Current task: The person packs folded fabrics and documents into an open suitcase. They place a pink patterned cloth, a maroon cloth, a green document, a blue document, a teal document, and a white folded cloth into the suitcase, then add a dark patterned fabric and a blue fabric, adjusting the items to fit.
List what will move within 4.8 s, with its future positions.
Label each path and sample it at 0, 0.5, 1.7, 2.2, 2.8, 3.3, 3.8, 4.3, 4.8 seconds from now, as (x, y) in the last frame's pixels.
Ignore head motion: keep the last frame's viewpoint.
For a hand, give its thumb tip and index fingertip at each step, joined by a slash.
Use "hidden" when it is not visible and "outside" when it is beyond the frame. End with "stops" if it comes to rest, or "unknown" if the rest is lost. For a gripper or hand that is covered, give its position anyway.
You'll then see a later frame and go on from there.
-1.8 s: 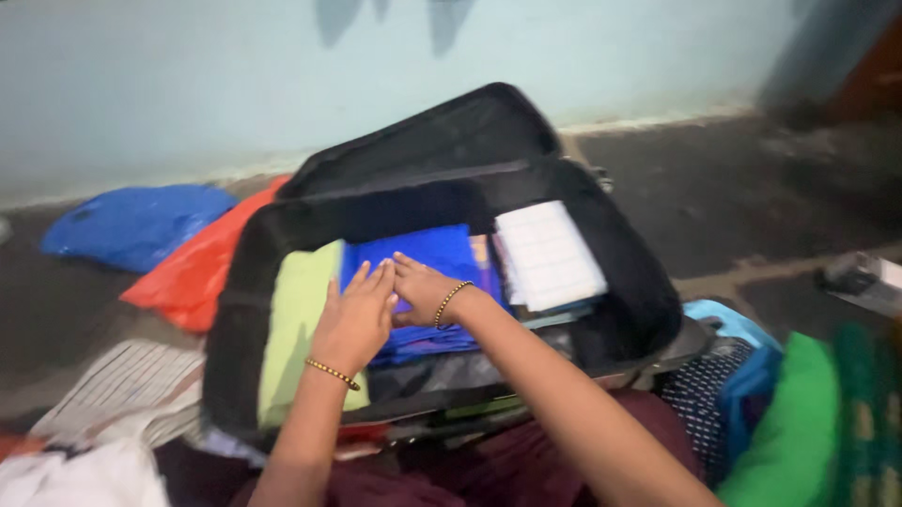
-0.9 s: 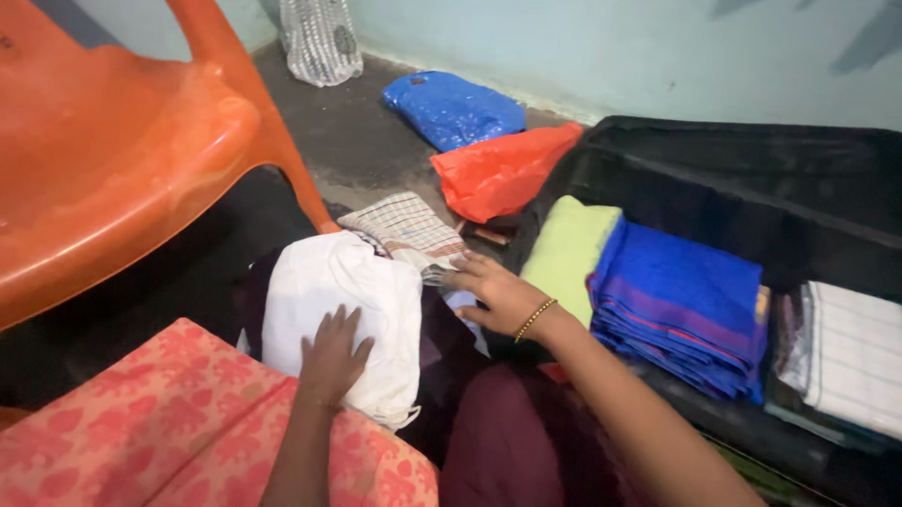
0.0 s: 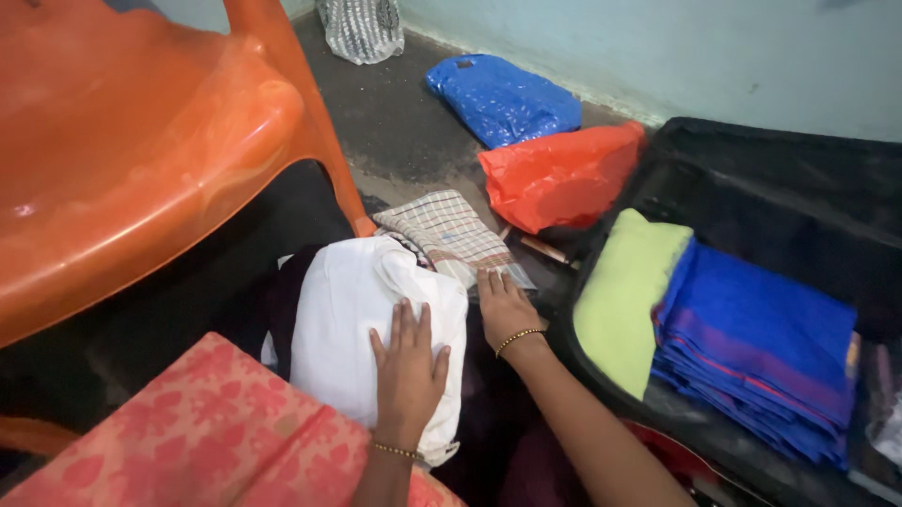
left hand: (445, 349)/(422, 307) (457, 354)/(426, 303) (438, 389)/(434, 330) (643, 420)/(647, 356) outside unknown
right hand: (493, 306)/(484, 267) (485, 305)/(480, 265) (441, 409)/(437, 376) (549, 440)/(545, 399) outside unknown

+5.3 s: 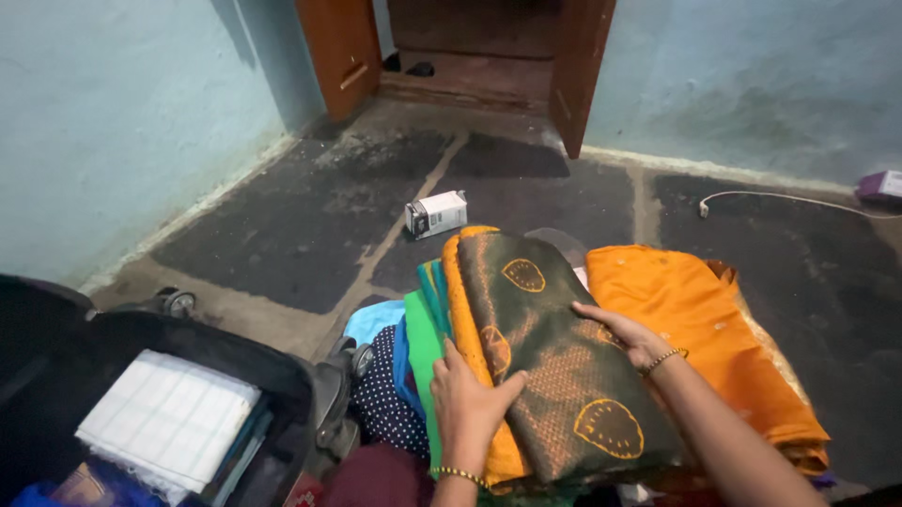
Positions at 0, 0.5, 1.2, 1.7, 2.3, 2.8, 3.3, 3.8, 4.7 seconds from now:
dark patterned folded sari with orange border: (550, 352) (507, 350) (251, 423) outside outside outside outside outside outside
left hand: (522, 379)/(439, 340) (472, 359)/(430, 332) (184, 454)/(171, 460) outside outside outside outside outside outside
right hand: (575, 309)/(563, 320) (537, 303)/(537, 282) (287, 330)/(285, 297) outside (168, 469)/(187, 481) outside/(38, 481) outside outside outside

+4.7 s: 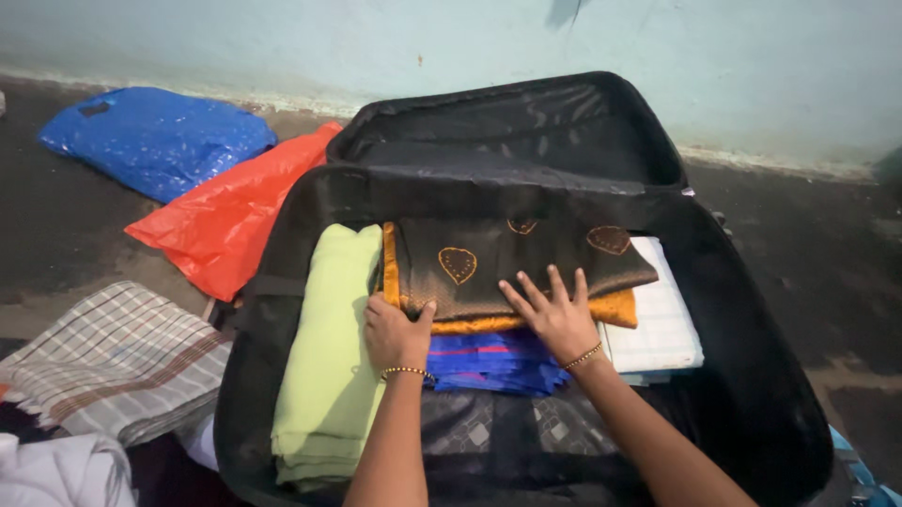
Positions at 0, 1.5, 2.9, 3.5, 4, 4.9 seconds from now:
dark patterned folded sari with orange border: (510, 270) (463, 334) stops
blue folded sari with purple and red border: (486, 361) (526, 347) (632, 364) hidden hidden (641, 417)
left hand: (432, 306)/(378, 297) (491, 321)/(511, 284) (487, 334)/(487, 327) (529, 321)/(552, 337) (460, 263)/(521, 281) (504, 330)/(494, 311)
right hand: (532, 311)/(501, 284) (501, 386)/(490, 329) (544, 405)/(517, 380) (675, 438)/(609, 377) (811, 360)/(775, 284) (660, 340)/(650, 337)

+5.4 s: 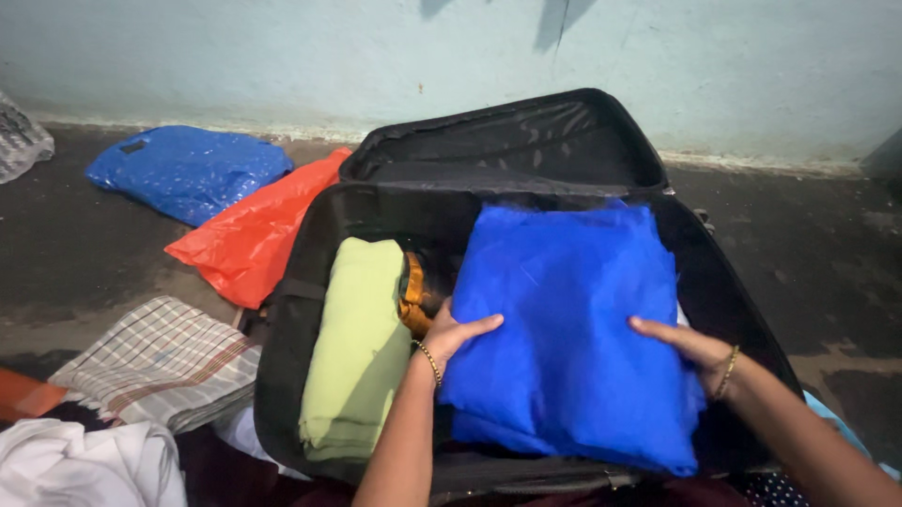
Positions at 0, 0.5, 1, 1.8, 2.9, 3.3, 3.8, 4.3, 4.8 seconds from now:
dark patterned folded sari with orange border: (424, 293) (424, 293) (424, 293) (424, 293) (520, 252) (523, 257) (504, 294) (492, 296) (492, 296)
blue folded sari with purple and red border: (567, 331) (655, 300) (511, 279) (526, 321) (548, 420) (552, 424) (573, 420) (529, 380) (494, 392)
left hand: (498, 321)/(484, 297) (450, 323)/(444, 274) (421, 349)/(419, 326) (391, 270)/(409, 275) (481, 267)/(492, 256) (487, 255)/(498, 243) (478, 349)/(492, 319) (452, 288)/(455, 279) (308, 356)/(335, 325)
right hand: (638, 324)/(629, 329) (692, 313)/(710, 306) (529, 327)/(512, 302) (639, 361)/(604, 288) (622, 427)/(595, 396) (628, 438)/(602, 417) (637, 453)/(611, 431) (689, 387)/(658, 358) (610, 400)/(576, 360)

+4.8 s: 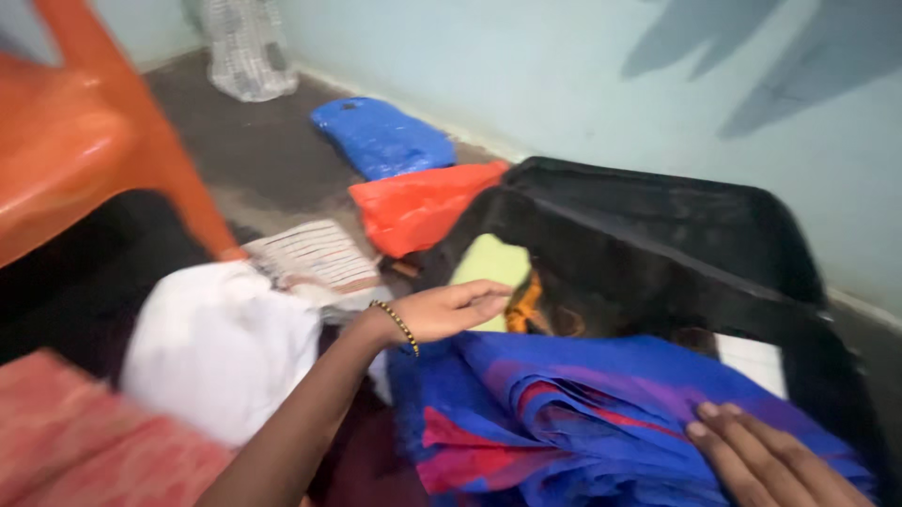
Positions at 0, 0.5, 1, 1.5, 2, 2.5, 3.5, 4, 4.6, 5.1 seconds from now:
dark patterned folded sari with orange border: (599, 313) (599, 313) (599, 313) (599, 313) (599, 313) (599, 313) (599, 313) (599, 313) (657, 336) (646, 394)
blue folded sari with purple and red border: (606, 422) (403, 331) outside outside outside outside (122, 391) stops
left hand: (497, 306)/(511, 296) outside/(143, 203) outside outside outside outside (655, 381)/(653, 318) (632, 427)/(646, 376) (621, 433)/(606, 379) (587, 396)/(542, 369)
right hand: (738, 482)/(718, 428) (468, 340)/(456, 263) outside outside/(158, 490) outside outside/(241, 435) (635, 373)/(634, 341) (729, 384)/(779, 383) (713, 383)/(715, 394) outside

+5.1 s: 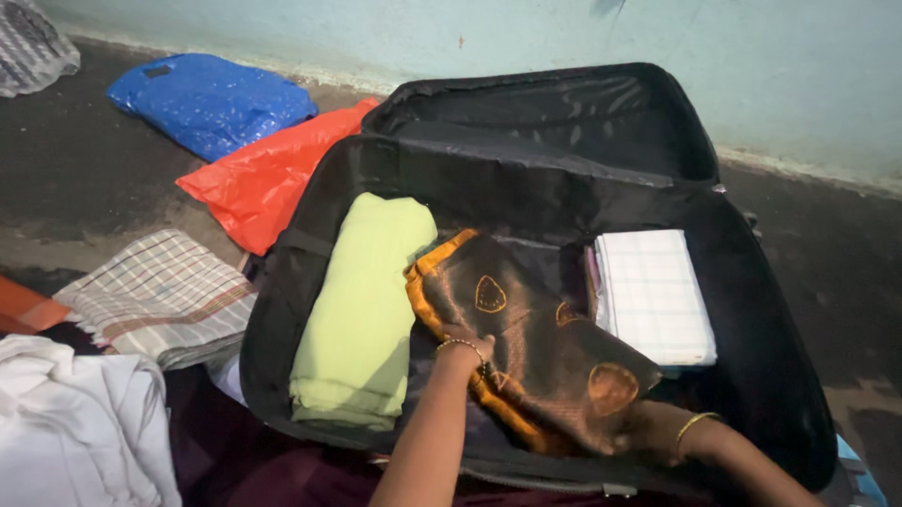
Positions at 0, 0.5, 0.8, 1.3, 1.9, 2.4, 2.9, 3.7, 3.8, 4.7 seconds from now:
dark patterned folded sari with orange border: (528, 342) (530, 346) (540, 324) (532, 322) (539, 316) (551, 315) (546, 307) (507, 307) stops
left hand: (495, 338)/(446, 324) (482, 302)/(447, 318) (499, 284)/(461, 273) (498, 298)/(472, 265) (507, 297)/(484, 253) (525, 321)/(530, 281) (514, 345)/(512, 295) (389, 292)/(381, 259) (369, 290)/(352, 251) (415, 285)/(394, 255)
right hand: (623, 431)/(620, 433) (546, 328)/(559, 287) (562, 305)/(574, 297) (564, 328)/(591, 283) (578, 334)/(577, 292) (538, 371)/(529, 295) (509, 354)/(520, 289) (398, 297)/(419, 269) (383, 292)/(410, 269) (365, 295)/(378, 265)

